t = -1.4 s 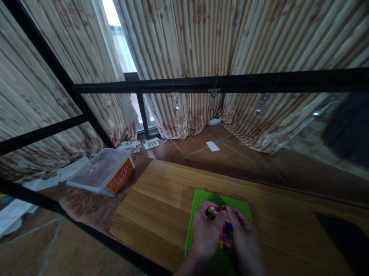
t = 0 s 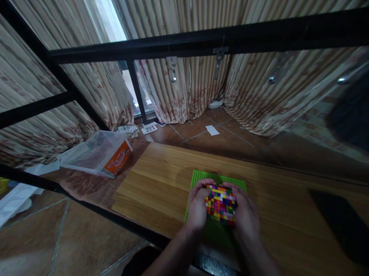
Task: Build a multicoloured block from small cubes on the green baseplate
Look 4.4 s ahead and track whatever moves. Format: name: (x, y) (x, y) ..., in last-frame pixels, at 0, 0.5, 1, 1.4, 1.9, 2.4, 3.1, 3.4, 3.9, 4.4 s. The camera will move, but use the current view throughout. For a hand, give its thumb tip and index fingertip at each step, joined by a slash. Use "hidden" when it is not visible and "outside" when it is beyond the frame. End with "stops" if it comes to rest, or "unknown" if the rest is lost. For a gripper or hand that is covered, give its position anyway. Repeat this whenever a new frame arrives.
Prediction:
left hand: (211, 192)/(215, 185) (216, 186)/(218, 188) (217, 187)/(218, 189) (220, 191)/(218, 189) (224, 192)/(218, 190) (224, 191)/(218, 190) (220, 199)/(220, 190) stops
right hand: (233, 189)/(226, 186) (230, 187)/(223, 187) (225, 186)/(223, 189) (225, 188)/(223, 189) (224, 186)/(222, 189) (224, 186)/(221, 186) (227, 197)/(223, 184) stops

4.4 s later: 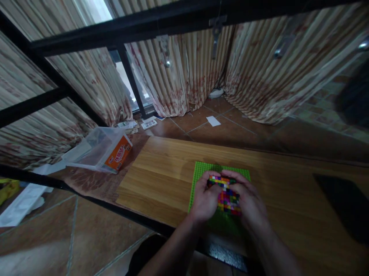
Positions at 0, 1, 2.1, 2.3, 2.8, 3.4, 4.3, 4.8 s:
left hand: (219, 190)/(221, 180) (202, 166)/(214, 172) (211, 172)/(216, 166) (210, 172)/(216, 169) (216, 177)/(216, 173) (212, 177)/(219, 177) (214, 176)/(219, 176) (222, 181)/(220, 178)
right hand: (228, 186)/(223, 174) (247, 172)/(232, 173) (229, 186)/(227, 170) (230, 208)/(227, 176) (225, 210)/(222, 177) (218, 206)/(219, 174) stops

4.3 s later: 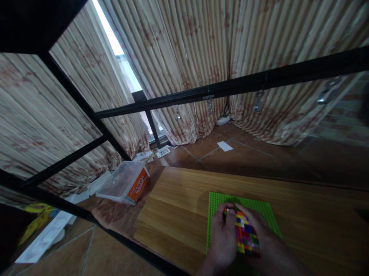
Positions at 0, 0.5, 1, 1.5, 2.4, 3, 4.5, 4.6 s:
multicoloured block of small cubes: (242, 232) (241, 229) (242, 229) (241, 230) (242, 230) (243, 230) (236, 224) (236, 223)
left hand: (230, 209)/(236, 209) (240, 215)/(238, 211) (249, 222)/(238, 209) (250, 227)/(239, 211) (240, 230)/(238, 214) (234, 223)/(234, 206) (220, 203)/(226, 202) (220, 202)/(226, 202)
right hand: (244, 249)/(236, 207) (244, 247)/(236, 207) (245, 249)/(237, 208) (245, 249)/(236, 207) (246, 249)/(238, 207) (244, 246)/(238, 207) (245, 206)/(237, 207) (245, 206)/(237, 206)

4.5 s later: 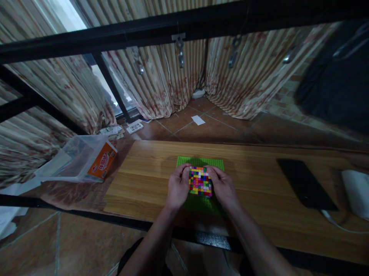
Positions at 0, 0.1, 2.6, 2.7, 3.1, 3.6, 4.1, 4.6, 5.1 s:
multicoloured block of small cubes: (200, 181) (200, 180) (197, 179) (199, 182) (200, 181) (202, 181) (198, 182) (195, 179) (188, 176)
left hand: (188, 167)/(193, 166) (188, 167)/(193, 166) (205, 180)/(192, 164) (205, 182)/(193, 165) (203, 179)/(191, 165) (204, 177)/(190, 167) (185, 166)/(185, 162) (179, 164)/(183, 162) (175, 163)/(180, 163)
right hand: (207, 166)/(202, 168) (207, 166)/(202, 168) (210, 170)/(205, 170) (209, 171)/(205, 171) (209, 172)/(206, 172) (210, 172)/(208, 172) (215, 167)/(205, 168) (214, 167)/(208, 177) (204, 170)/(197, 178)

